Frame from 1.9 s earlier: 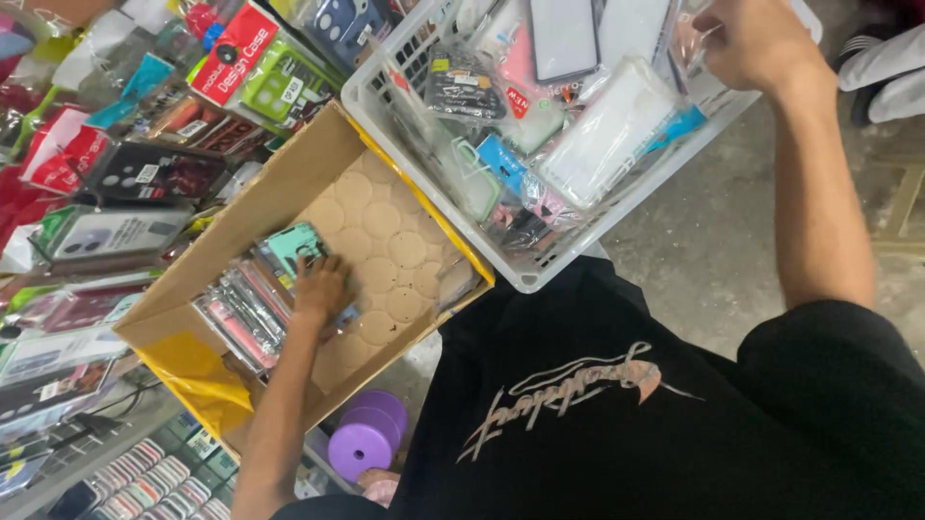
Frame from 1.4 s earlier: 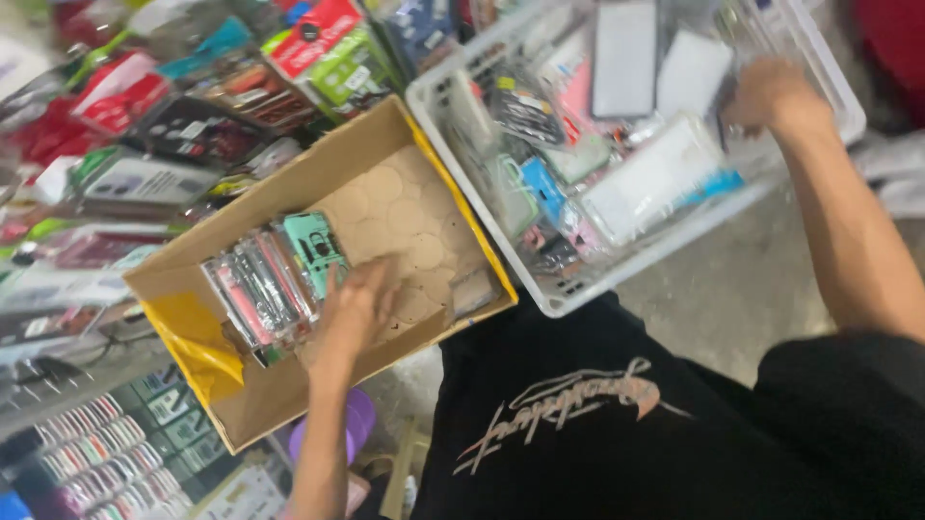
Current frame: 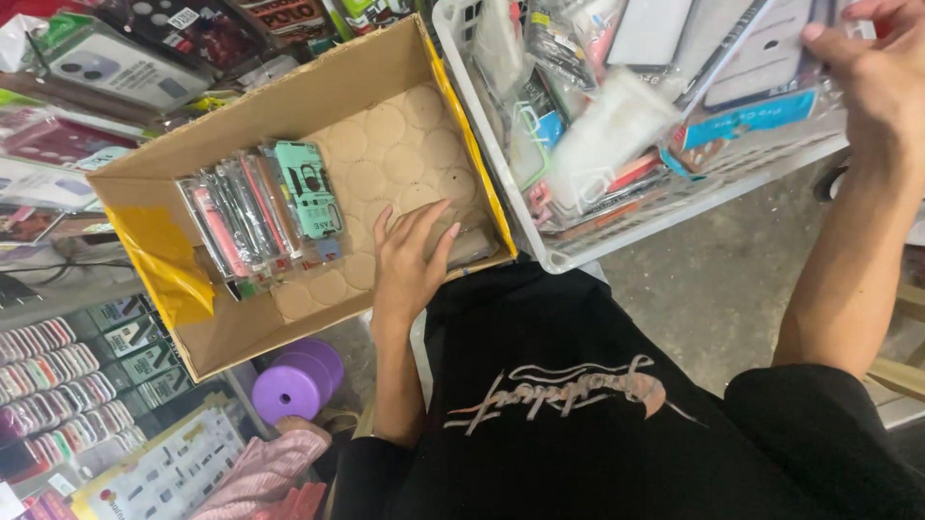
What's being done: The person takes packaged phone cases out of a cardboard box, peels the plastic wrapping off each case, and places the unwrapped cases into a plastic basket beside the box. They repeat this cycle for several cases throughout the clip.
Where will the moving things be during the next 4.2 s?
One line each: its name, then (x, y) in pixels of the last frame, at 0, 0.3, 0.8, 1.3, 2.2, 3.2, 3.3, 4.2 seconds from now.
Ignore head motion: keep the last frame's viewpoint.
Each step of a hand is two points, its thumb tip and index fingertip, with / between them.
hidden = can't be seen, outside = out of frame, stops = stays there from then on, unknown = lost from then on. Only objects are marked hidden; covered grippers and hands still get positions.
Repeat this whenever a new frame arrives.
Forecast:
smoky black-rimmed phone case: (763, 51) (764, 55) (693, 67) (577, 137) (459, 100) (464, 99) (458, 99) (465, 104)
clear plastic sleeve: (763, 51) (764, 55) (693, 71) (574, 137) (456, 100) stops
white foam insert: hidden hidden (693, 67) (615, 78) (459, 100) (464, 99) (458, 99) (465, 104)
left hand: (454, 229)/(445, 201) (454, 229)/(448, 202) (518, 217)/(505, 164) (494, 168)/(498, 143) (440, 115)/(505, 81) (493, 135)/(501, 73) (485, 139)/(487, 95) (498, 129)/(502, 119)
right hand: (806, 35)/(850, 17) (829, 53)/(876, 23) (714, 110)/(826, 13) (590, 156)/(622, 125) (511, 215)/(497, 178) (504, 179)/(514, 172) (508, 179)/(517, 174) (509, 167)/(519, 157)

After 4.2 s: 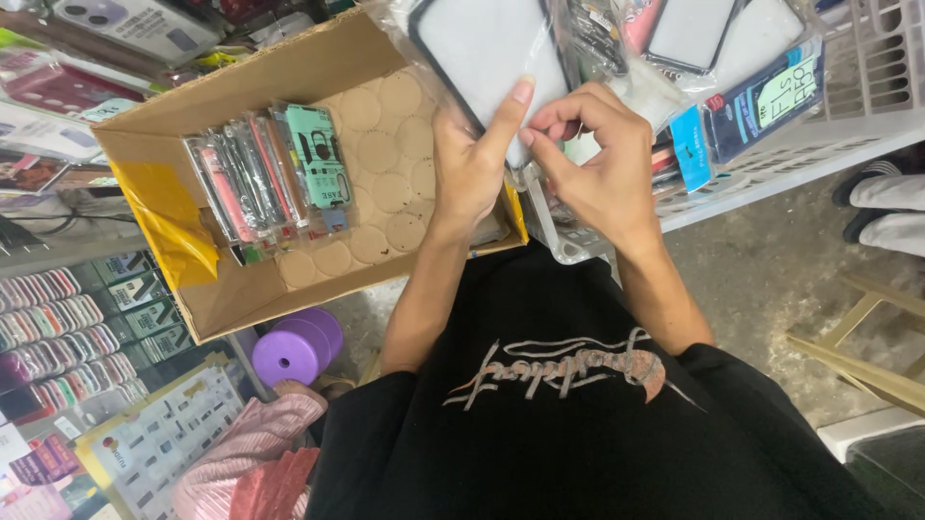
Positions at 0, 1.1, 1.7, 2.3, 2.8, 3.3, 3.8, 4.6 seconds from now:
smoky black-rimmed phone case: (488, 61) (505, 56) (495, 53) (490, 56) (498, 55) (507, 54) (505, 55) (468, 47)
clear plastic sleeve: (481, 61) (499, 56) (487, 53) (465, 53) (473, 50) (481, 49) (479, 50) (451, 51)
white foam insert: (488, 61) (505, 56) (495, 53) (490, 56) (498, 55) (507, 54) (505, 55) (471, 47)
left hand: (521, 90)/(526, 80) (537, 84)/(540, 79) (517, 72)/(520, 68) (537, 116)/(515, 86) (543, 117)/(522, 91) (544, 110)/(534, 91) (544, 103)/(538, 84) (499, 82)/(506, 93)
right hand: (530, 133)/(542, 122) (535, 127)/(551, 109) (538, 139)/(556, 125) (554, 110)/(566, 102) (568, 112)/(575, 93) (565, 105)/(576, 96) (582, 90)/(588, 90) (543, 114)/(524, 77)

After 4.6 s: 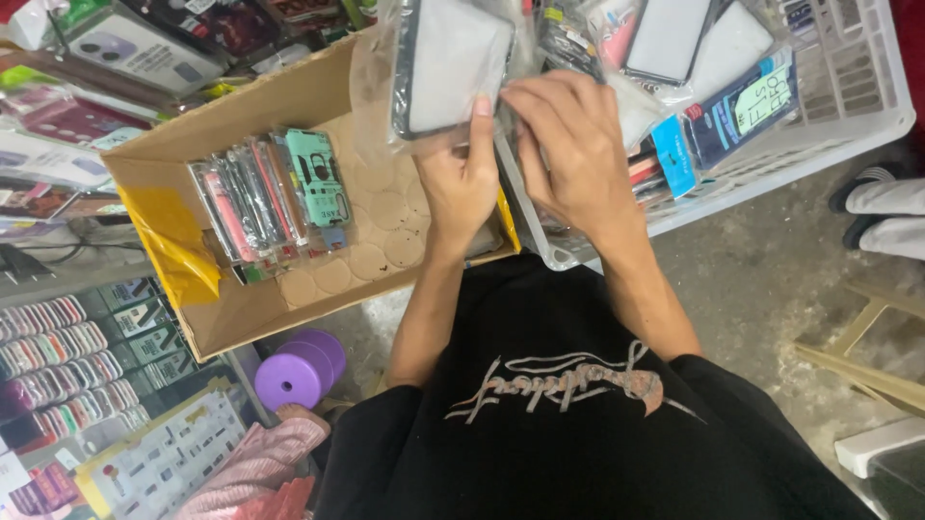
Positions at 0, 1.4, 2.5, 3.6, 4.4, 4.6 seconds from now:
smoky black-rimmed phone case: (452, 65) (474, 81) (605, 79) (502, 111) (509, 104) (498, 110)
clear plastic sleeve: (437, 69) (437, 71) (318, 82) (489, 95) (499, 97) (490, 104)
white foam insert: (455, 65) (474, 81) (605, 79) (502, 114) (514, 145) (538, 181)
left hand: (484, 98)/(492, 107) (326, 55)/(364, 8) (360, 85)/(271, 26) (449, 101)/(515, 80) (459, 100)/(533, 77) (447, 94)/(526, 71)
right hand: (526, 127)/(505, 92) (568, 138)/(572, 135) (690, 125)/(671, 114) (508, 100)/(521, 35) (550, 125)/(584, 104) (580, 174)/(622, 140)

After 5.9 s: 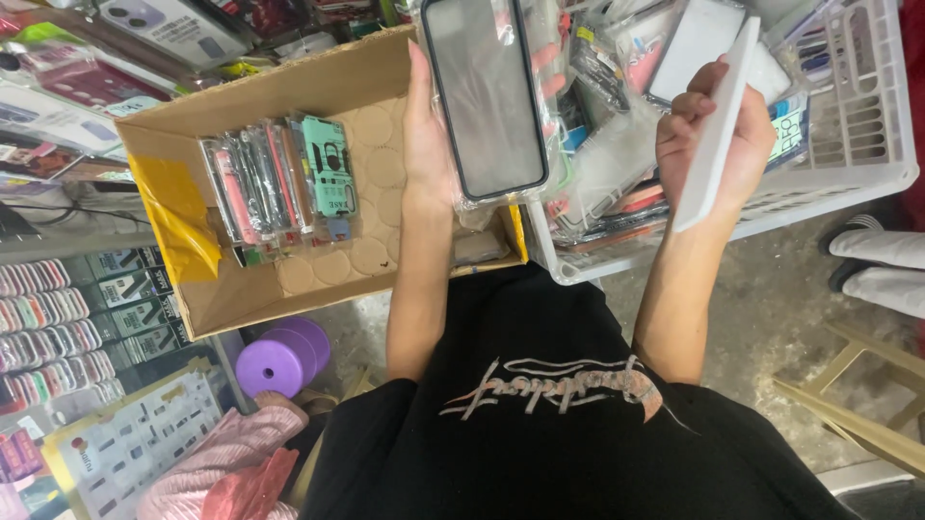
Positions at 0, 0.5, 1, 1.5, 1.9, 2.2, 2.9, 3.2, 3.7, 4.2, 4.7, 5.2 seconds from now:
smoky black-rimmed phone case: (484, 90) (489, 91) (502, 99) (535, 116) (552, 118) (556, 117) (567, 120) (565, 110) (528, 95) (547, 73) (581, 80) (586, 94)
clear plastic sleeve: (491, 98) (496, 98) (504, 104) (520, 105) (537, 98) (541, 99) (551, 101) (549, 96) (512, 80) (473, 70) (471, 90) (486, 74)
white foam insert: (717, 124) (718, 111) (671, 121) (586, 99) (559, 122) (561, 119) (569, 120) (567, 110) (528, 95) hidden hidden hidden
left hand: (406, 48)/(509, 21) (412, 46)/(517, 17) (434, 55)/(535, 40) (490, 81)/(559, 70) (493, 82)/(561, 71) (498, 81)/(570, 68) (512, 88)/(576, 74) (510, 81)/(571, 65) (466, 72)/(543, 51) (443, 69)/(502, 19) (457, 94)/(475, 16) (509, 70)/(511, 17)
right hand: (743, 81)/(733, 71) (739, 91)/(734, 60) (703, 90)/(691, 44) (597, 77)/(672, 15) (572, 99)/(626, 39) (568, 95)/(618, 37) (584, 82)/(635, 41) (589, 70)/(630, 31) (520, 127)/(581, 49) (547, 145)/(572, 75) (598, 115)/(588, 76) (611, 117)/(584, 51)

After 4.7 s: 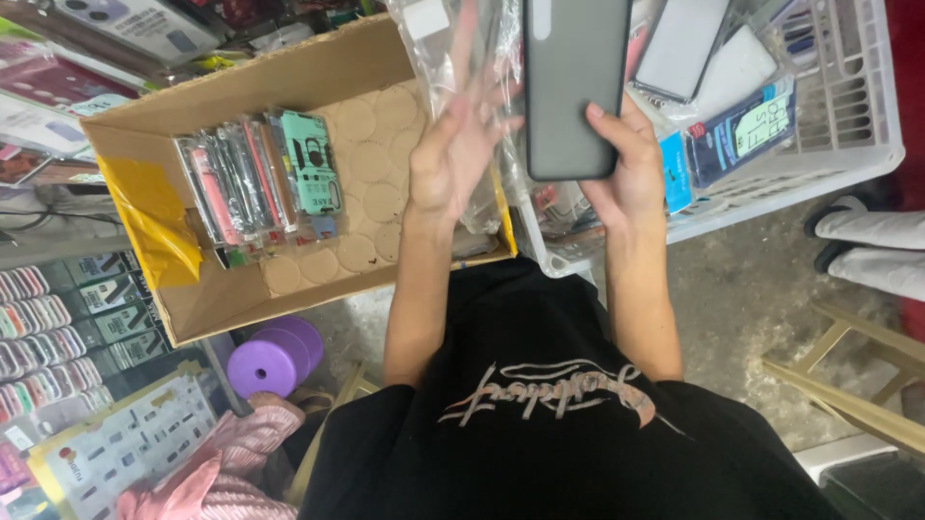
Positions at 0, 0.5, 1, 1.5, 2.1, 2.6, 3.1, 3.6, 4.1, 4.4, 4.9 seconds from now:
smoky black-rimmed phone case: (574, 75) (583, 92) (573, 95) (558, 133) (584, 110) (592, 93) (547, 93) (583, 43) (521, 73) (503, 43) (444, 31)
clear plastic sleeve: (462, 90) (477, 72) (406, 64) (412, 40) (465, 23) (490, 14) (474, 47) (545, 29) (508, 59) (499, 40) (442, 31)
white foam insert: hidden hidden hidden hidden (584, 110) (592, 93) (547, 93) (583, 43) (521, 73) (503, 43) (444, 31)
left hand: (449, 95)/(464, 11) (501, 68)/(501, 11) (345, 46)/outside outside outside (544, 32)/outside (448, 35)/outside (567, 62)/(603, 34) (434, 73)/outside (441, 52)/outside (367, 12)/outside
right hand: (593, 111)/(581, 71) (609, 116)/(578, 47) (600, 132)/(557, 75) (584, 192)/(563, 124) (581, 181)/(592, 107) (582, 166)/(602, 90) (619, 198)/(608, 151) (655, 139)/(640, 102) (606, 163)/(585, 143) (561, 158)/(540, 129) (502, 144)/(476, 126)

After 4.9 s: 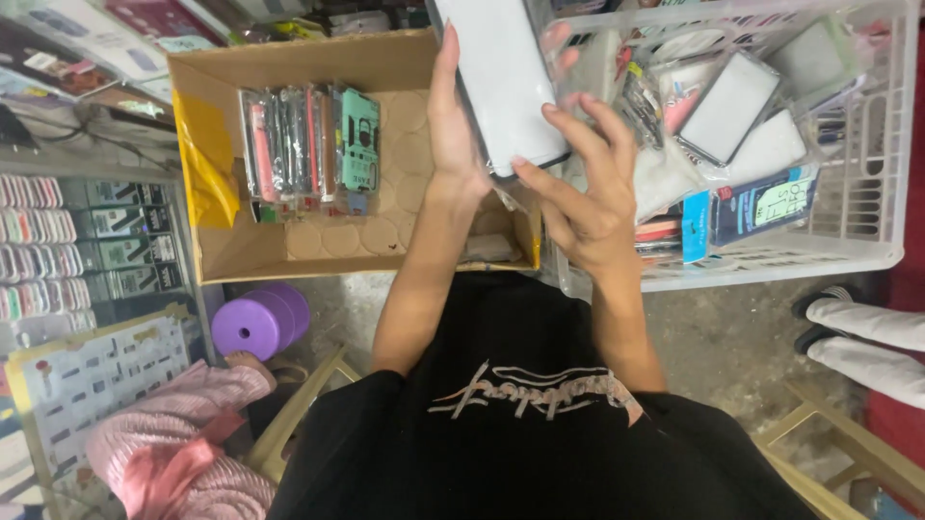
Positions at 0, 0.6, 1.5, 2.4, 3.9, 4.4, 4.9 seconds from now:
smoky black-rimmed phone case: (506, 72) (526, 68) (563, 64) (486, 109) (397, 164) (415, 140) (415, 140)
clear plastic sleeve: (504, 72) (526, 72) (568, 75) (487, 109) (397, 166) (416, 143) (416, 143)
white foam insert: (506, 72) (522, 70) (559, 66) (483, 115) hidden hidden hidden
wrapped dark-rimmed case with white insert: (728, 107) (728, 107) (728, 107) (728, 107) (753, 106) (792, 92) (653, 109)
left hand: (442, 41)/(530, 11) (518, 77)/(553, 21) (571, 135)/(552, 58) (446, 137)/(457, 102) (433, 126)/(454, 103) (560, 138)/(586, 88) (602, 161)/(608, 131)
right hand: (534, 179)/(517, 160) (536, 227)/(566, 162) (601, 131)/(615, 127) (615, 132)/(620, 104) (755, 122)/(756, 119) (785, 126)/(813, 81) (688, 114)/(807, 56)

